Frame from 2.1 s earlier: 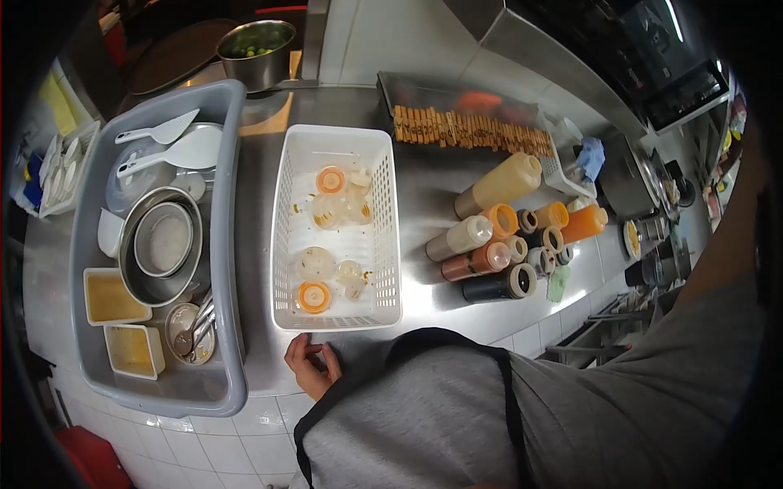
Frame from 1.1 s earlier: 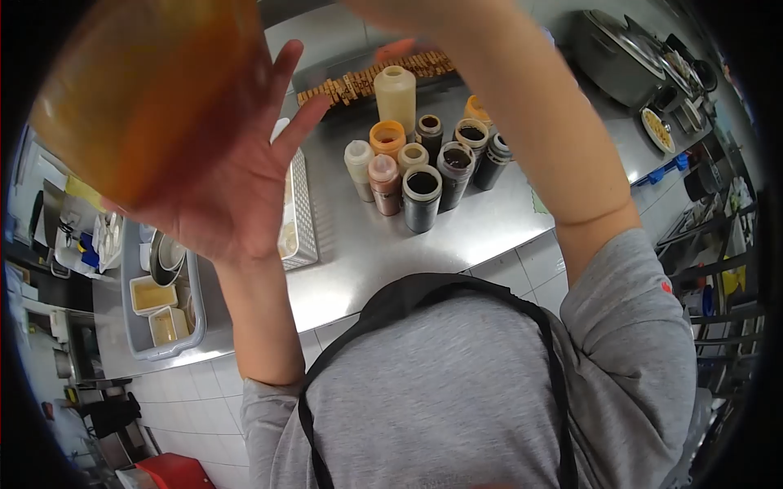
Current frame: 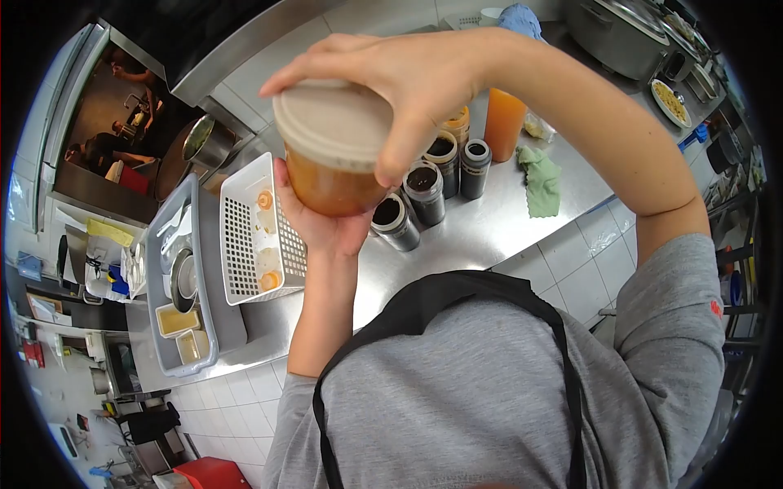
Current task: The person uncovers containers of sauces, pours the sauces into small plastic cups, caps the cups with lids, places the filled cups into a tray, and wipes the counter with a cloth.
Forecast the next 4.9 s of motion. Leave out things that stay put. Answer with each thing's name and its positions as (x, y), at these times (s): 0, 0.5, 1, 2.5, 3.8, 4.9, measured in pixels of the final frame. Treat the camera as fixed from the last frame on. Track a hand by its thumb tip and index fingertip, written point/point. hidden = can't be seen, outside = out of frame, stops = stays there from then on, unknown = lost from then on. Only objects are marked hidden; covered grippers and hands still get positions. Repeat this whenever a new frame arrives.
clear plastic tub of red-orange sauce: (333, 169) (381, 180) (271, 215) (354, 247) hidden hidden
round beige tub lid: (336, 122) (529, 82) (574, 154) stops
orange-rimmed squeeze bottle of red sauce: (456, 125) (456, 125) (456, 125) (491, 218) hidden (489, 221)
left hand: (274, 164)/(315, 122) (323, 177)/(389, 165) (243, 226)/(306, 186) (287, 267)/(327, 238) unknown
right hand: (383, 163)/(280, 89) (571, 160)/(506, 38) (591, 159)/(601, 154) (508, 231)/(491, 188) unknown

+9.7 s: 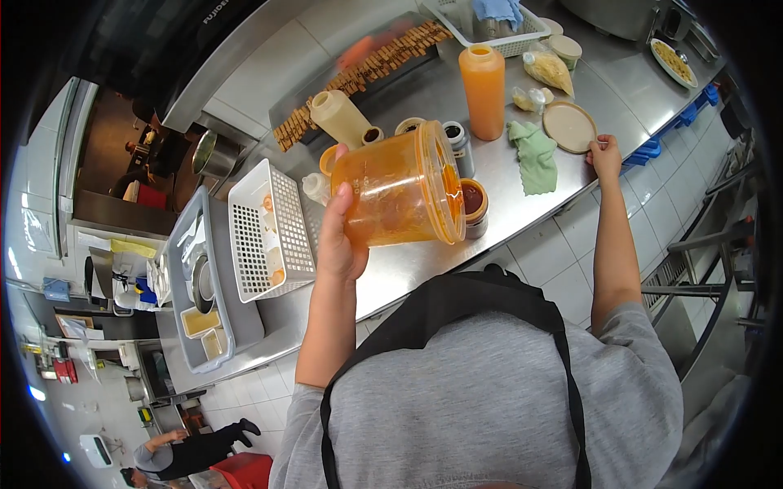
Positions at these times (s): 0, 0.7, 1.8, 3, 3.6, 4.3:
clear plastic tub of red-orange sauce: (398, 187) (396, 180) (330, 273) (337, 259) stops
orange-rimmed squeeze bottle of red sauce: (473, 208) (473, 208) (465, 211) (424, 107) stops
light green cloth: (533, 156) (533, 156) (533, 156) (533, 156) (526, 153) (529, 138)
left hand: (339, 181)/(349, 149) (317, 178)/(352, 160) (309, 296)/(325, 275) (318, 286)/(320, 280) (311, 289)/(311, 284) (389, 349)/(363, 361)
right hand: (591, 142)/(596, 138) (592, 143)/(597, 139) (462, 238)/(479, 177) (476, 150)/(463, 124) (537, 150)/(535, 141) (474, 16)/(446, 1)

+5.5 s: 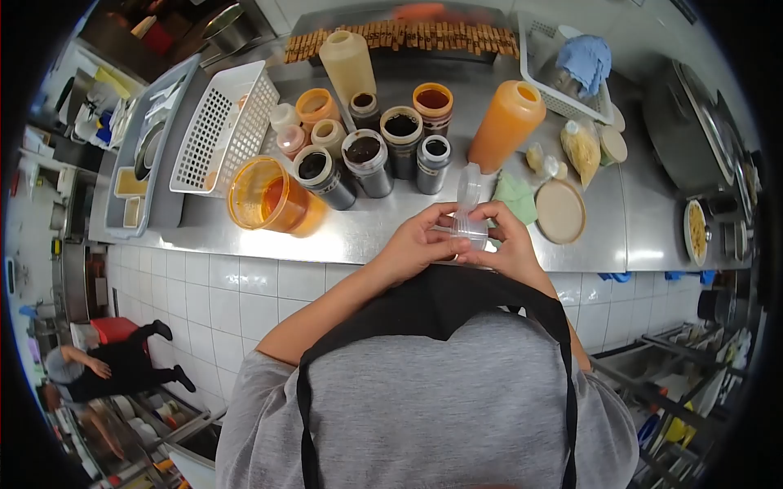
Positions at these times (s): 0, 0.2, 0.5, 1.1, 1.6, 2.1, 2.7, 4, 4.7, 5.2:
clear plastic tub of red-orange sauce: (267, 196) (267, 196) (267, 196) (267, 196) (267, 196) (267, 196) (267, 196) (267, 196) (247, 223) (459, 229)
small clear plastic cup: (470, 226) (461, 232) (494, 226) (435, 218) stops
small clear plastic cup: (467, 226) (461, 231) (445, 235) (492, 240) (458, 232) (440, 228) (440, 228) (440, 228) (440, 228) (433, 223)
small clear plastic cup: (465, 226) (456, 232) (439, 237) (453, 238) (429, 241) (439, 250) (445, 253) (431, 253) stops
left hand: (467, 243)/(463, 208) (453, 240)/(454, 214) (441, 239)/(441, 215) (452, 236)/(453, 224) (425, 246)/(426, 220) (432, 247)/(433, 228) (428, 253)/(427, 253) (348, 233)/(337, 218) (216, 255)/(214, 234) (369, 236)/(389, 187)
right hand: (460, 257)/(473, 218) (452, 254)/(466, 221) (477, 235)/(497, 210) (480, 250)/(491, 221) (455, 252)/(464, 235) (432, 270)/(446, 233) (440, 265)/(457, 239) (522, 148)/(539, 149) (382, 269)/(384, 256) (545, 239)/(472, 190)

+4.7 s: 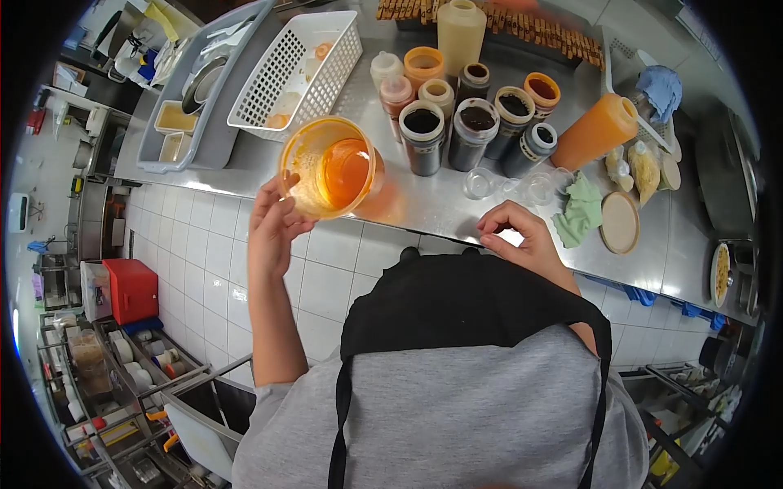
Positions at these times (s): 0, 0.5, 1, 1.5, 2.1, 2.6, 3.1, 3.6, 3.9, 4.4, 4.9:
clear plastic tub of red-orange sauce: (330, 169) (563, 217) (617, 244) (610, 226) (606, 233) (601, 235) (594, 233) stops
small clear plastic cup: (478, 185) (490, 187) (503, 190) (518, 193) (529, 204) (527, 202) (527, 202) (524, 205) (522, 206) (517, 209) (513, 211)
left hand: (289, 197)/(288, 174) (519, 202)/(534, 160) (529, 235)/(536, 200) (514, 227)/(522, 218) (508, 226)/(528, 220) (488, 214)/(492, 186) (470, 226)/(477, 205) (497, 234)/(495, 228) (511, 225)/(516, 214) (526, 202)/(533, 197) (509, 199)/(522, 191)
right hand: (484, 241)/(489, 228) (636, 241)/(578, 183) (650, 293)/(638, 246) (646, 270)/(630, 229) (643, 275)/(629, 236) (634, 273)/(622, 239) (626, 268)/(615, 235) (625, 266)/(616, 230) stops

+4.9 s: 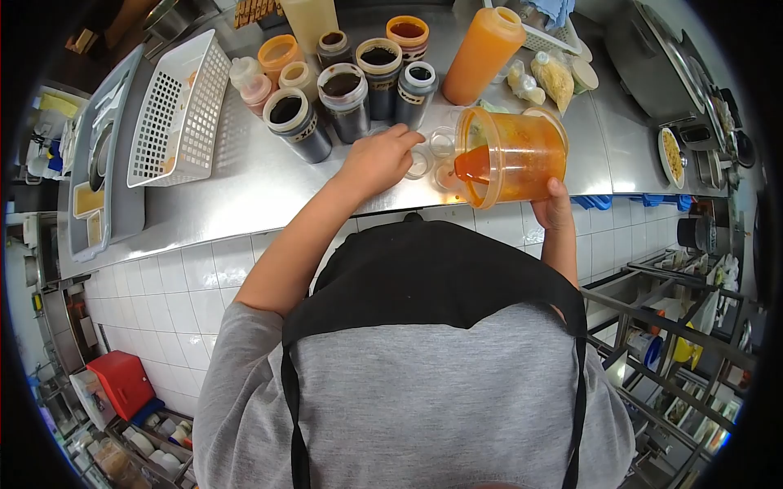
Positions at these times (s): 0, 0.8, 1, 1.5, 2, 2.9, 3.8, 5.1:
clear plastic tub of red-orange sauce: (512, 156) (513, 158) (513, 157) (514, 157) (518, 148) (500, 120) (497, 113) (490, 97)
left hand: (407, 152)/(419, 140) (382, 173)/(381, 144) (382, 174)/(382, 145) (380, 174)/(381, 147) (380, 174)/(382, 149) (378, 172)/(382, 155) (376, 170)/(380, 155) (374, 173)/(377, 160)

